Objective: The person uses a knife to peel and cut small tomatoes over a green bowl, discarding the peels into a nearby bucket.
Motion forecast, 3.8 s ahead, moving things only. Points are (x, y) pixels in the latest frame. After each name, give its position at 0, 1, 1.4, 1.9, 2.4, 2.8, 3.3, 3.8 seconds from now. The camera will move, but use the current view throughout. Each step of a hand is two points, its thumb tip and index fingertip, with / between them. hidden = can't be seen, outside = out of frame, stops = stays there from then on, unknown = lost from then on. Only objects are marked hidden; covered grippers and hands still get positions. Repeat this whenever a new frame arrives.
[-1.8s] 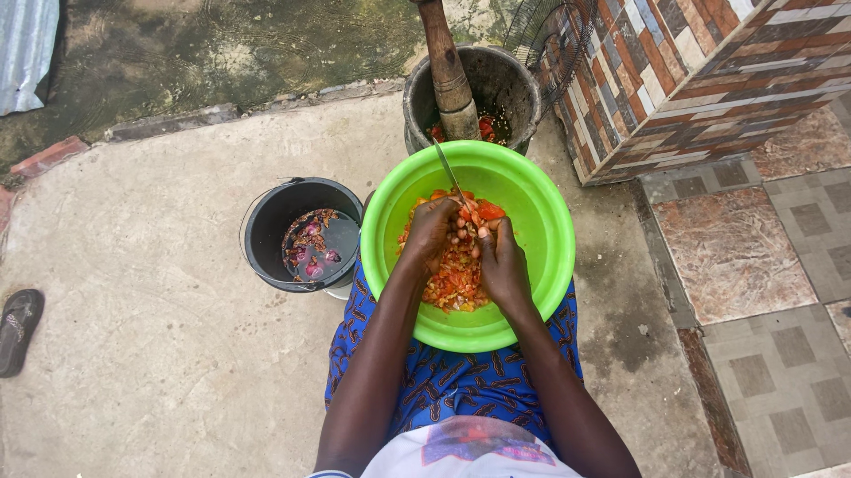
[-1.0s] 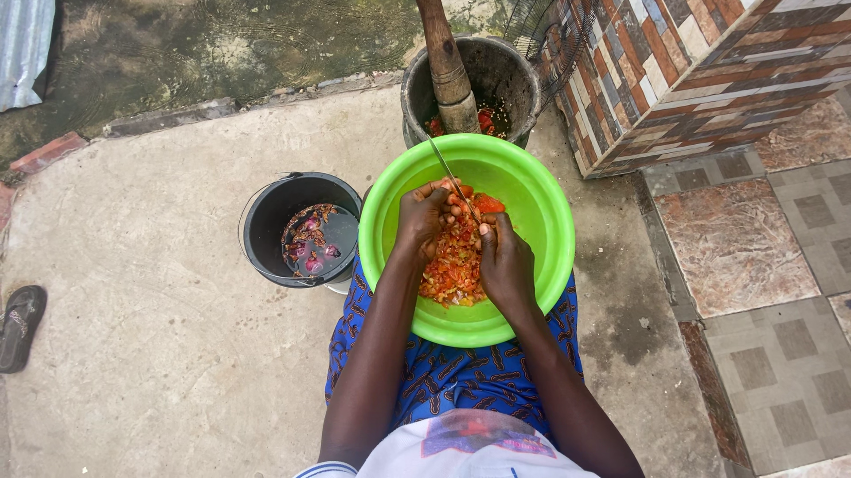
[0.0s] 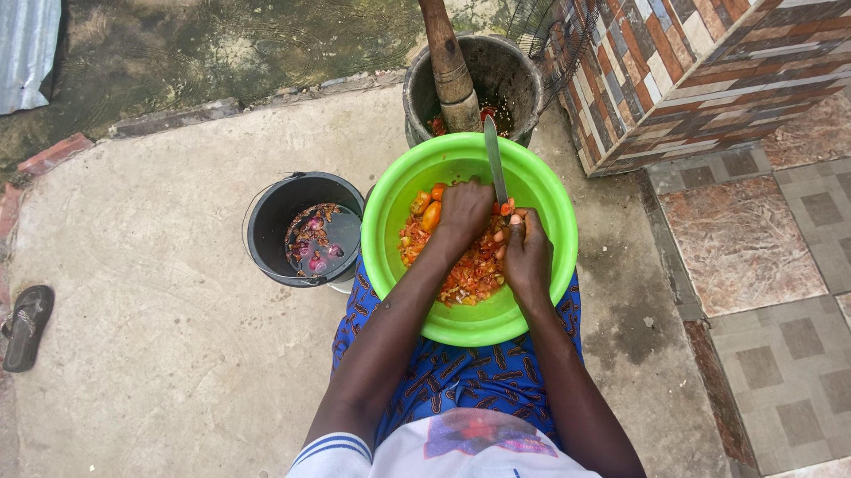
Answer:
kitchen knife: (501, 187) (474, 184) (461, 195) (462, 179) (462, 189) stops
red tomato chunk: (481, 199) (459, 195) (455, 181) (465, 197) (456, 190) (458, 191) (448, 184) (458, 184)
left hand: (478, 205)/(480, 208) (452, 184)/(467, 189) (447, 174)/(457, 175) (462, 180)/(469, 189) (448, 181)/(456, 189) (454, 184)/(462, 192) (440, 176)/(450, 180) (449, 179)/(460, 185)
right hand: (513, 216)/(505, 218) (497, 219)/(493, 220) (485, 224)/(492, 210) (489, 218)/(494, 211) (487, 224)/(489, 225) (482, 225)/(485, 223) (486, 222)/(485, 226) (482, 220)/(486, 218)

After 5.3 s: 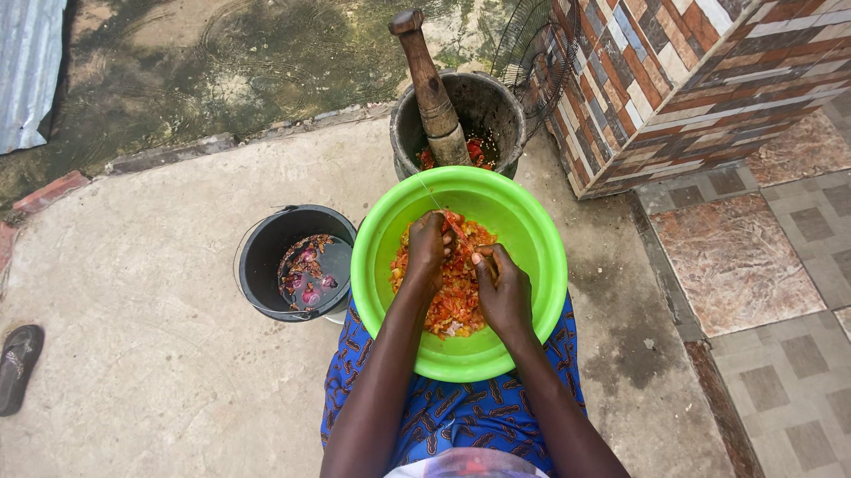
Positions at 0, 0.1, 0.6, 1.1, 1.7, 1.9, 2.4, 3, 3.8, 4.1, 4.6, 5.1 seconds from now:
kitchen knife: (453, 227) (455, 234) (445, 231) (448, 224) (453, 220) (451, 221) (457, 218) (448, 220) (455, 213) (449, 217) (462, 211) (457, 220)

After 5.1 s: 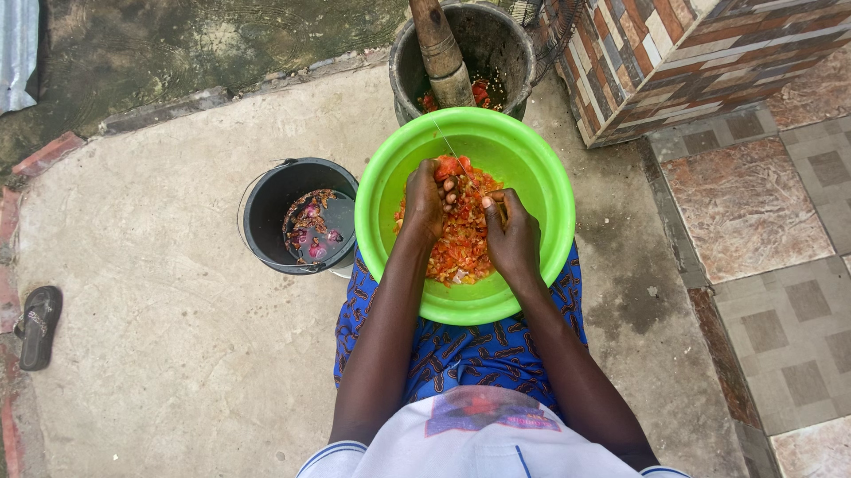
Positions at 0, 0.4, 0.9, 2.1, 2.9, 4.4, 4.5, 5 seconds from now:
left hand: (434, 160)/(442, 171) (433, 162)/(443, 169) (442, 151)/(443, 166) (446, 165)/(460, 171) (440, 162)/(447, 174) (425, 164)/(421, 152) (428, 171)/(421, 152) (422, 173)/(425, 157)

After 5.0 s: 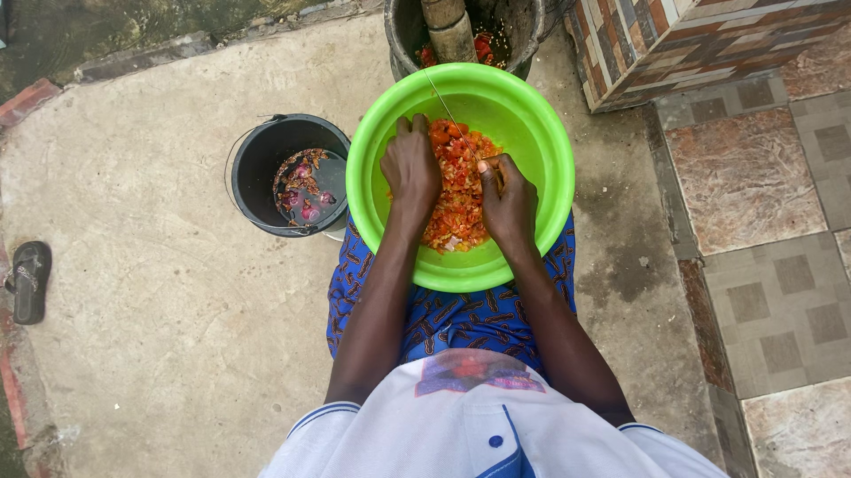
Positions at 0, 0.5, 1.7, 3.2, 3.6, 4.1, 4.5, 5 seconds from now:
kitchen knife: (456, 127) (452, 123) (449, 130) (442, 132) (445, 131) (439, 132) (441, 130) (443, 124)
left hand: (419, 140)/(422, 123) (427, 155)/(417, 137) (420, 135)/(429, 125) (414, 125)/(431, 119) (415, 120)/(431, 115) (414, 126)/(429, 121) (411, 126)/(427, 125) (432, 129)/(444, 119)
right hand: (481, 162)/(487, 167) (477, 161)/(481, 170) (471, 170)/(470, 191) (467, 168)/(465, 187) (467, 164)/(463, 185) (462, 164)/(453, 180) (461, 167)/(457, 182) (470, 160)/(468, 176)

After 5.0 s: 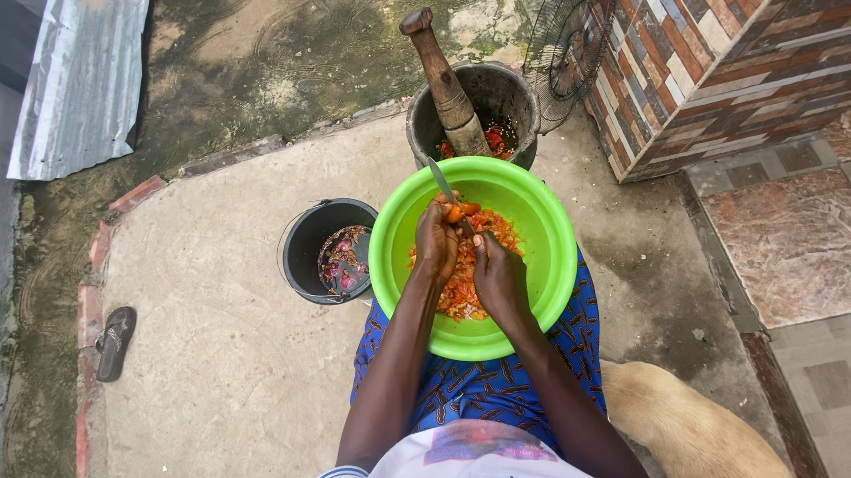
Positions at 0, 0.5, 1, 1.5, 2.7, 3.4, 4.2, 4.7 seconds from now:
kitchen knife: (455, 208) (456, 214) (476, 209) (469, 215) (450, 210) (434, 225) (436, 232) (441, 227)
small orange-red tomato: (453, 212) (461, 210) (444, 201) (446, 208) (462, 208) (427, 225) (432, 234) (451, 249)
left hand: (448, 210)/(460, 201) (456, 215)/(459, 185) (438, 194)/(444, 192) (432, 194)/(447, 197) (441, 206)/(466, 201) (417, 212)/(439, 213) (423, 223)/(429, 230) (442, 236)/(463, 231)
right hand: (479, 240)/(479, 253) (479, 245)/(480, 254) (488, 239)/(479, 254) (488, 243)/(474, 252) (472, 248)/(471, 255) (464, 258)/(464, 244) (464, 266)/(463, 256) (468, 263)/(468, 252)

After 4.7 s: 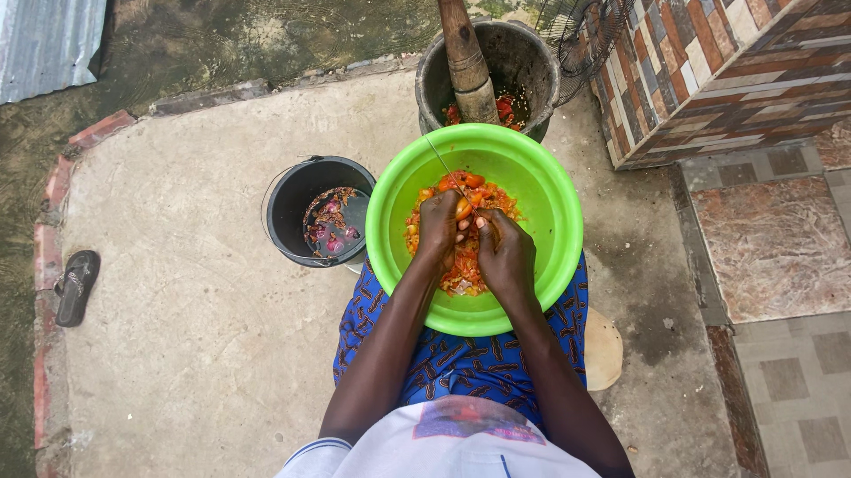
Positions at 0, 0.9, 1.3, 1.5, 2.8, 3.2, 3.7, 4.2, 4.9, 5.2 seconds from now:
small orange-red tomato: (461, 207) (446, 180) (451, 181) (450, 183) (453, 181) (451, 182) stops
left hand: (453, 192)/(475, 189) (442, 162)/(467, 177) (444, 166)/(467, 176) (443, 169)/(465, 177) (442, 169)/(455, 179) (443, 173)/(454, 182) (444, 169)/(456, 176) (443, 168)/(449, 178) (448, 177)/(460, 182) (442, 174)/(449, 186)

